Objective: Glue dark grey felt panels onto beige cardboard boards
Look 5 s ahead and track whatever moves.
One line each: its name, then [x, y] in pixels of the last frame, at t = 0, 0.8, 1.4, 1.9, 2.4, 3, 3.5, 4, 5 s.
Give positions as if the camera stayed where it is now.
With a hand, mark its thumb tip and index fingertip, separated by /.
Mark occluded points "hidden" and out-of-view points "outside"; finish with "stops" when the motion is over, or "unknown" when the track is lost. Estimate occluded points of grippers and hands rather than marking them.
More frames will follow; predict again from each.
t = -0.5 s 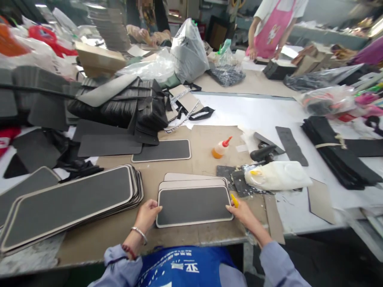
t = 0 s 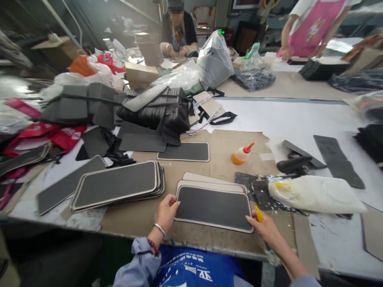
yellow-handled glue brush: [260, 217] [161, 182] [157, 179] [160, 177] [243, 209] [249, 210] [318, 205] [282, 190] [225, 193]
beige board faced with dark grey felt: [214, 208] [125, 184] [118, 185] [116, 185] stops
beige cardboard board: [212, 185] [212, 185] [212, 185] [212, 185] [204, 199] [202, 196] [203, 198] [204, 199] [209, 198]
left hand: [180, 202]/[176, 204] [62, 188]/[60, 192] [69, 185]/[72, 187] unknown
right hand: [246, 215]/[251, 219] [149, 178]/[157, 180] [148, 178]/[152, 180] [155, 174]/[158, 179] [237, 200]/[233, 204] [248, 204]/[245, 207] [317, 199]/[310, 200] [283, 194]/[277, 190] unknown

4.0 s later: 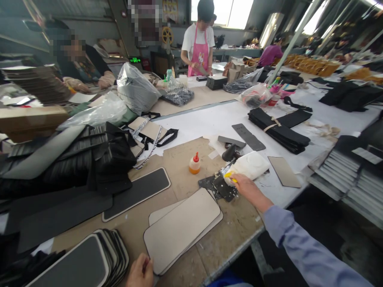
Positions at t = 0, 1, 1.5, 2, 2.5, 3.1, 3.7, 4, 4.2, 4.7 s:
yellow-handled glue brush: [232, 178] [194, 211] [166, 236] [176, 218] [215, 206] [187, 231] [184, 224] [155, 255] [173, 251] [214, 225]
left hand: [153, 258]/[151, 266] [151, 260]/[148, 264] [149, 262]/[146, 266] [149, 263]/[147, 266] [151, 261]/[147, 266] [149, 264]/[147, 266] stops

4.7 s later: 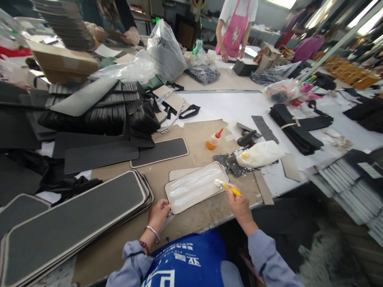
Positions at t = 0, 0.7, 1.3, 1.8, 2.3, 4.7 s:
yellow-handled glue brush: [229, 188] [222, 187] [199, 196] [228, 191] [225, 172] [152, 142]
beige cardboard board: [197, 187] [196, 187] [194, 185] [197, 185] [197, 184] [161, 190]
dark grey felt panel: [101, 156] [101, 156] [101, 156] [101, 156] [101, 156] [88, 144]
left hand: [172, 205]/[170, 205] [171, 205]/[170, 205] [171, 205]/[170, 205] [172, 205]/[171, 205] [172, 205]/[171, 205] [136, 212]/[135, 203]
right hand: [229, 189]/[226, 185] [219, 189]/[216, 184] [197, 199]/[193, 195] [228, 192]/[225, 188] [223, 174]/[220, 169] [140, 144]/[139, 146]

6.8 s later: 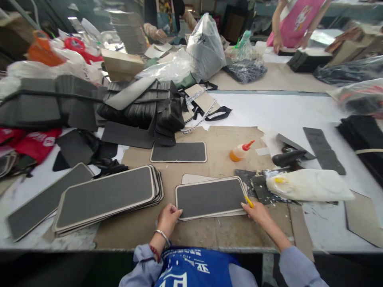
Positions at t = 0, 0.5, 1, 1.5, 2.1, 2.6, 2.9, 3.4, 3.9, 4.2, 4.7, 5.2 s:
yellow-handled glue brush: [250, 203] [248, 202] [249, 203] [246, 196] [247, 195] [248, 196] [248, 195] [247, 196] [247, 197] [247, 197] [252, 199] [211, 184]
beige cardboard board: [211, 198] [210, 198] [207, 199] [204, 200] [205, 200] [204, 199] [204, 200] [205, 200] [205, 199] [205, 199] [210, 200] [159, 194]
dark grey felt panel: [211, 197] [210, 197] [206, 199] [203, 201] [205, 201] [204, 199] [204, 200] [204, 200] [205, 199] [205, 199] [210, 199] [161, 193]
left hand: [180, 210]/[175, 214] [179, 204]/[176, 207] [182, 202]/[176, 210] [180, 202]/[176, 209] [177, 202]/[175, 209] [177, 203]/[174, 209] [177, 203]/[175, 209] [177, 203]/[175, 209] [178, 204]/[175, 209] [178, 204]/[174, 210] [176, 204]/[176, 210] [82, 215]/[89, 219]
right hand: [242, 203]/[247, 213] [242, 203]/[246, 213] [243, 204]/[246, 210] [240, 196]/[241, 197] [238, 195]/[242, 201] [240, 194]/[242, 200] [239, 197]/[242, 201] [238, 198]/[241, 202] [238, 199]/[241, 201] [239, 199]/[241, 201] [242, 200]/[248, 205] [195, 188]/[204, 193]

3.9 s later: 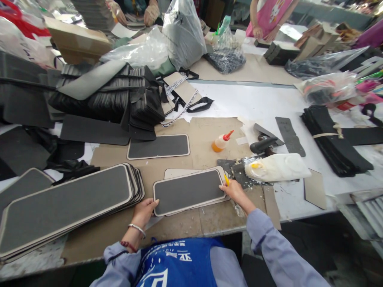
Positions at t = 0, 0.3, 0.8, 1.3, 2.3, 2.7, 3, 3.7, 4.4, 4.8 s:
yellow-handled glue brush: [229, 184] [229, 185] [233, 186] [192, 177] [198, 196] [186, 189] [190, 186] [210, 201] [199, 197] [199, 189]
beige cardboard board: [190, 191] [190, 191] [194, 191] [138, 193] [68, 203] stops
dark grey felt panel: [190, 191] [190, 191] [194, 191] [138, 193] [68, 203] stops
left hand: [160, 200]/[159, 205] [161, 200]/[157, 206] [159, 200]/[159, 206] [30, 232]/[44, 235] [57, 245]/[72, 231] [162, 205]/[157, 207] [165, 199]/[160, 201] [164, 201]/[162, 202] [162, 197]/[162, 201] [162, 196]/[163, 198]
right hand: [221, 187]/[223, 189] [221, 187]/[224, 189] [224, 188]/[229, 192] [177, 182]/[187, 186] [190, 183]/[190, 188] [187, 182]/[185, 185] [187, 184]/[187, 185] [209, 200]/[205, 196] [196, 196]/[194, 193] [197, 189]/[195, 184]

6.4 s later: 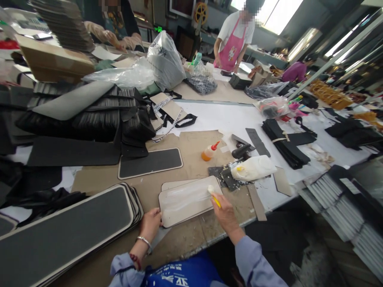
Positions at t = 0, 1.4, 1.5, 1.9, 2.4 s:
yellow-handled glue brush: [215, 199] [183, 221] [189, 220] [188, 201] [220, 195]
right hand: [215, 199]/[212, 193] [186, 220]/[184, 217] [189, 219]/[187, 216] [188, 200]/[186, 199] [216, 195]/[215, 193]

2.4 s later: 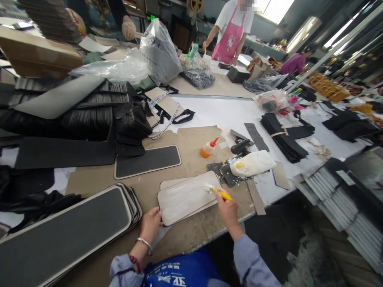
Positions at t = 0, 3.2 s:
yellow-handled glue brush: [219, 192] [173, 181]
beige cardboard board: [190, 197] [148, 204]
dark grey felt panel: [66, 153] outside
left hand: [162, 213]/[166, 210] outside/[7, 169]
right hand: [216, 193]/[214, 191] [173, 168]/[164, 178]

